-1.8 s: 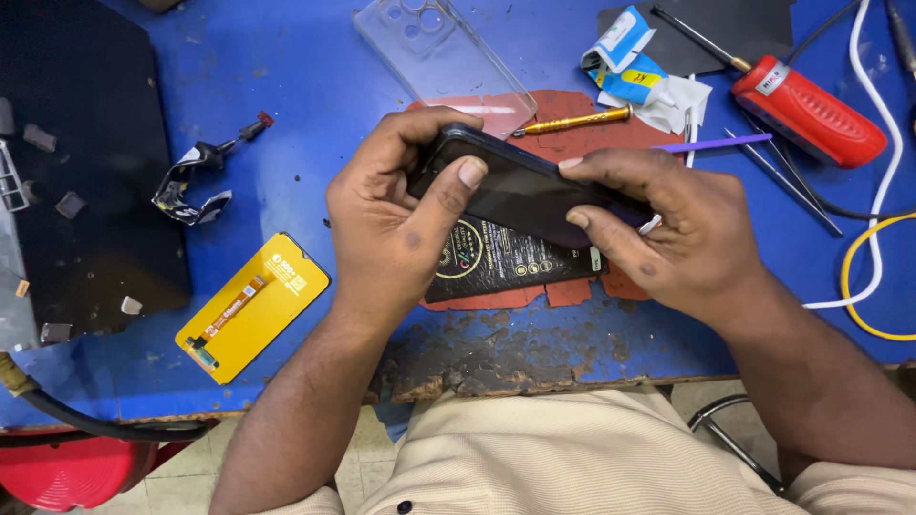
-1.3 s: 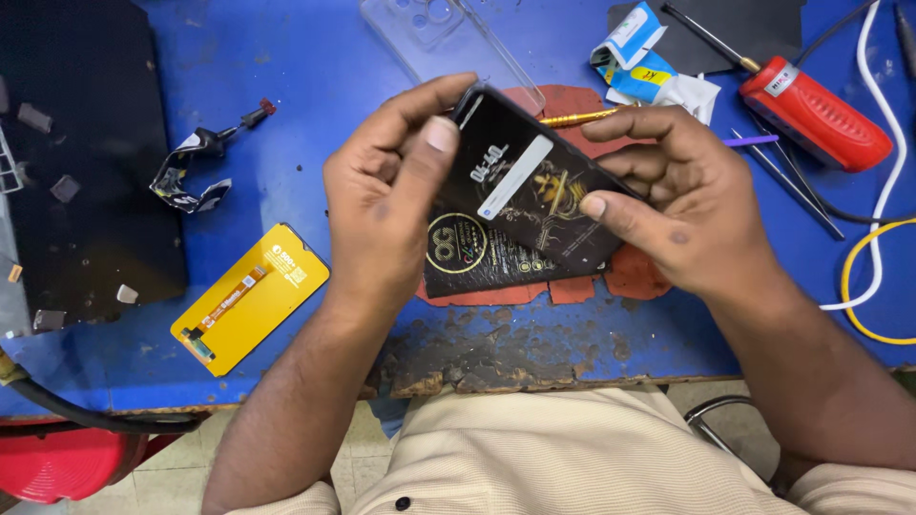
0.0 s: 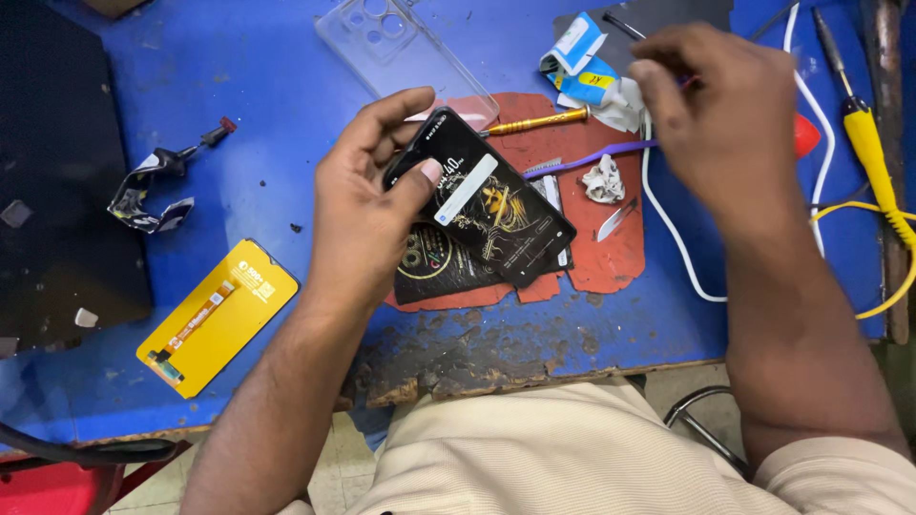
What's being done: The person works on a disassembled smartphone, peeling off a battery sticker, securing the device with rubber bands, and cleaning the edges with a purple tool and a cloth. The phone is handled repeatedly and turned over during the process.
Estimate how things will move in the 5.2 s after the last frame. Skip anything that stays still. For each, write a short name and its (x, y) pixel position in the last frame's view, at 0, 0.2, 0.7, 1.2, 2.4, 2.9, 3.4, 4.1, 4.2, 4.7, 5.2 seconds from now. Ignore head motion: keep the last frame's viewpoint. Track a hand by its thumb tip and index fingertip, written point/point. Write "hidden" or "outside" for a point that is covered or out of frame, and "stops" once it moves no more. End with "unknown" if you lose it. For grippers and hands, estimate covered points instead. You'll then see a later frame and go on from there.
black smartphone: (481, 196) (479, 215) (470, 226) (467, 238) (467, 238) (467, 238) (463, 222) (445, 197) (411, 175) (389, 133) (408, 145)
blue and white glue tube: (577, 63) (575, 68) (596, 70) (510, 158) (566, 145) (550, 190) (602, 134) (620, 140) (623, 137) (605, 142) (550, 110)
left hand: (437, 168)/(428, 99) (434, 187)/(435, 115) (448, 181)/(415, 140) (514, 218)/(488, 122) (471, 193)/(457, 157) (446, 194)/(437, 203) (420, 251)/(393, 146) (404, 184)/(399, 157) (369, 167)/(355, 142) (373, 131)/(337, 104) (395, 133)/(363, 109)
right hand: (640, 69)/(646, 50) (585, 91)/(607, 25) (595, 99)/(615, 26) (522, 185)/(519, 85) (567, 150)/(577, 136) (554, 188)/(586, 168) (589, 139)/(632, 121) (608, 157)/(634, 115) (609, 156)/(633, 119) (588, 155)/(613, 118) (526, 121)/(563, 89)

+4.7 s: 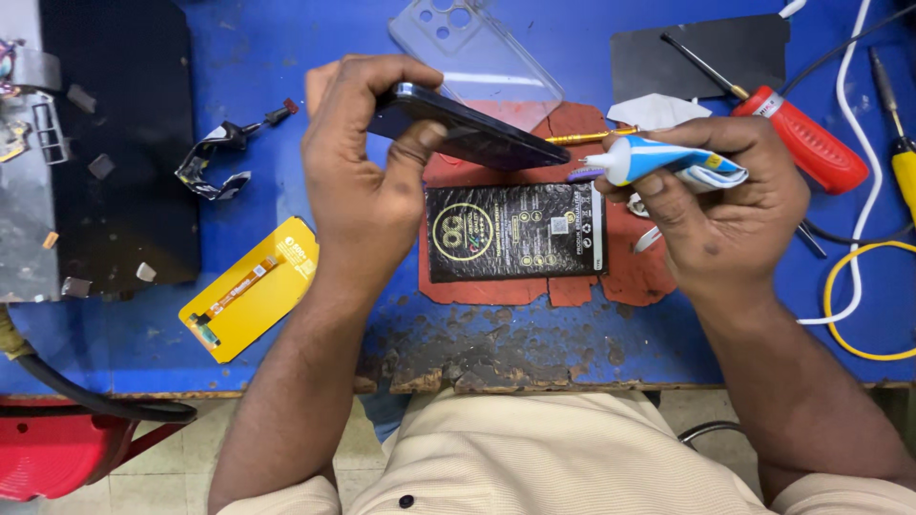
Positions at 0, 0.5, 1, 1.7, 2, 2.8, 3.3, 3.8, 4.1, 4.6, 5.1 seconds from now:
black smartphone: (469, 129) (482, 143) (464, 137) (462, 144) (465, 143) (469, 135) (472, 137) (475, 143) stops
blue and white glue tube: (670, 162) (629, 123) (532, 109) (506, 125) (504, 123) (528, 113) (521, 124) (511, 130) (515, 132) (509, 132) (519, 132)
left hand: (450, 127)/(424, 97) (467, 132)/(444, 106) (479, 135)/(433, 93) (474, 130)/(438, 95) (477, 135)/(431, 88) (479, 142)/(415, 114) (472, 140)/(406, 122) (467, 134)/(408, 121) stops
right hand: (650, 173)/(678, 141) (600, 133)/(640, 107) (518, 117)/(538, 92) (498, 124)/(495, 97) (503, 124)/(497, 97) (516, 112)/(529, 86) (516, 123)/(519, 98) (506, 125)/(506, 99) (517, 129)/(513, 104) stops

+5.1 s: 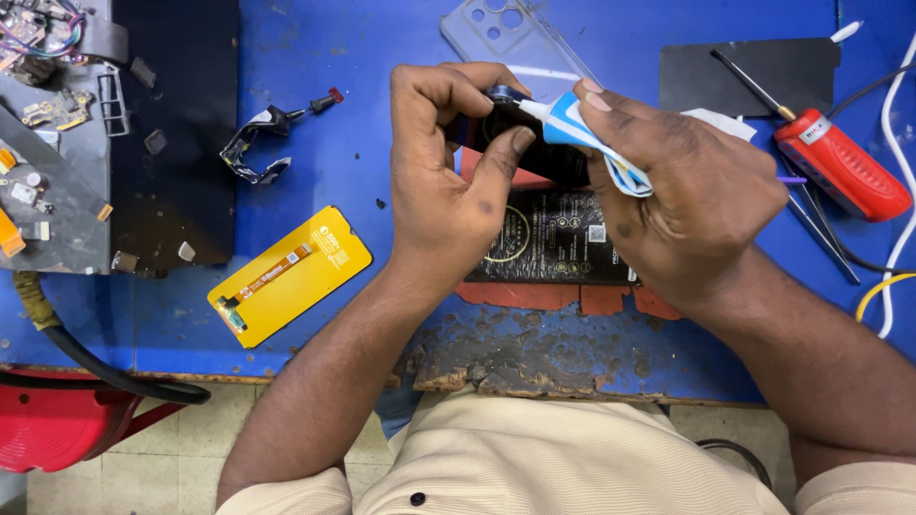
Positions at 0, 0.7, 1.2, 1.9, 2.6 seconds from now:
blue and white glue tube: (588, 134) (591, 140) (596, 144) (609, 153) (626, 163)
right hand: (586, 129)/(591, 100) (585, 134)/(596, 105) (586, 138)/(600, 113) (606, 152)/(615, 127) (619, 158)/(630, 134)

